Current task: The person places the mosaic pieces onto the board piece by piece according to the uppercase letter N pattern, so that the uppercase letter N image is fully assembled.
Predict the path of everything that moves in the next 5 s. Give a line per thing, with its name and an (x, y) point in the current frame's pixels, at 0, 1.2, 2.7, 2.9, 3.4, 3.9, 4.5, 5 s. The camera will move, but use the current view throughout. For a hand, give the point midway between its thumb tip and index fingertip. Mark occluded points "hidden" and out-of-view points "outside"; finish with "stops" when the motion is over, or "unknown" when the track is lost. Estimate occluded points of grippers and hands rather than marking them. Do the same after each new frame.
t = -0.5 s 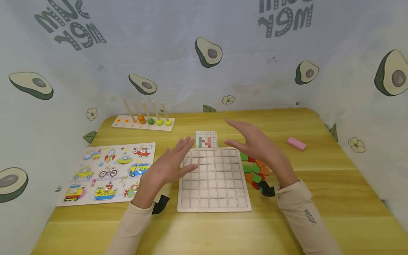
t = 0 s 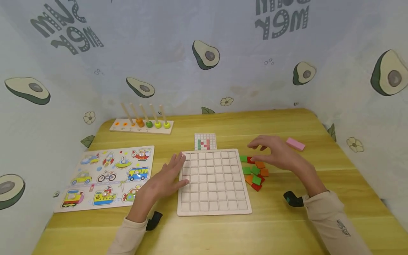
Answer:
orange square tile: (259, 164) (259, 164) (245, 158) (237, 159) (222, 163) (218, 168) stops
right hand: (258, 155) (268, 166) (254, 156) (247, 157) (231, 161) (226, 166) stops

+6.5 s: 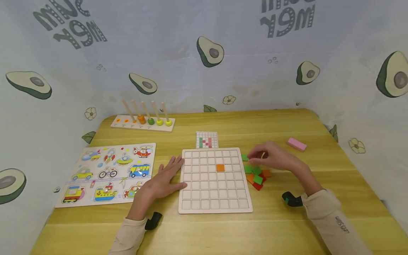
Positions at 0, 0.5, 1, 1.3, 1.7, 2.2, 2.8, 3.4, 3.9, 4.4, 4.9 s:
orange square tile: (266, 173) (266, 173) (267, 173) (268, 173) (268, 174) (270, 171) (265, 169) (251, 162) (236, 164) (224, 172) (221, 174)
right hand: (256, 163) (273, 171) (275, 176) (275, 176) (276, 176) (279, 175) (274, 171) (261, 161) (246, 164) (233, 172) (230, 174)

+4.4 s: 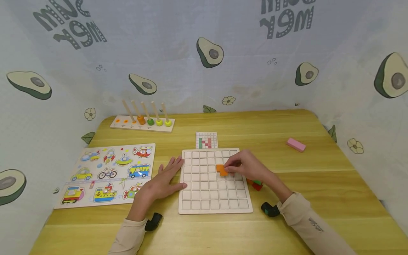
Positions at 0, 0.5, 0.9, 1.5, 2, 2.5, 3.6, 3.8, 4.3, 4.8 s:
right hand: (233, 172) (229, 174) (229, 176) (229, 177) (234, 171) (247, 167) (261, 182) stops

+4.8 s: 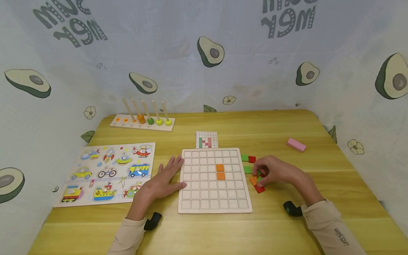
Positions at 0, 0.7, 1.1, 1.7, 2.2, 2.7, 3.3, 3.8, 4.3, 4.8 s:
orange square tile: (254, 181) (255, 180) (250, 175) (248, 172) (242, 172) (234, 176) (224, 181) (222, 184) stops
right hand: (264, 182) (266, 181) (262, 178) (259, 173) (253, 172) (243, 175) (233, 180) (230, 184) stops

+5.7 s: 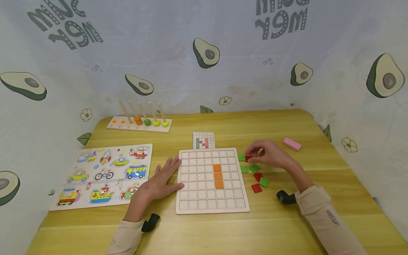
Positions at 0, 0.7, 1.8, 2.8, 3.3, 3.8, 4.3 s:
red square tile: (249, 158) (249, 159) (249, 159) (234, 169) (225, 181) (220, 191) (220, 193)
right hand: (255, 159) (258, 161) (259, 158) (244, 167) (233, 179) (229, 189) (228, 191)

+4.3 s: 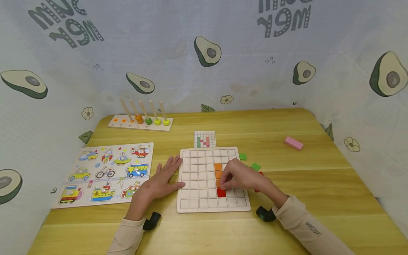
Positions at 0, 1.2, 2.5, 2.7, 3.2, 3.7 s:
right hand: (229, 191) (230, 191) (259, 174) (264, 174) (268, 176) (266, 170)

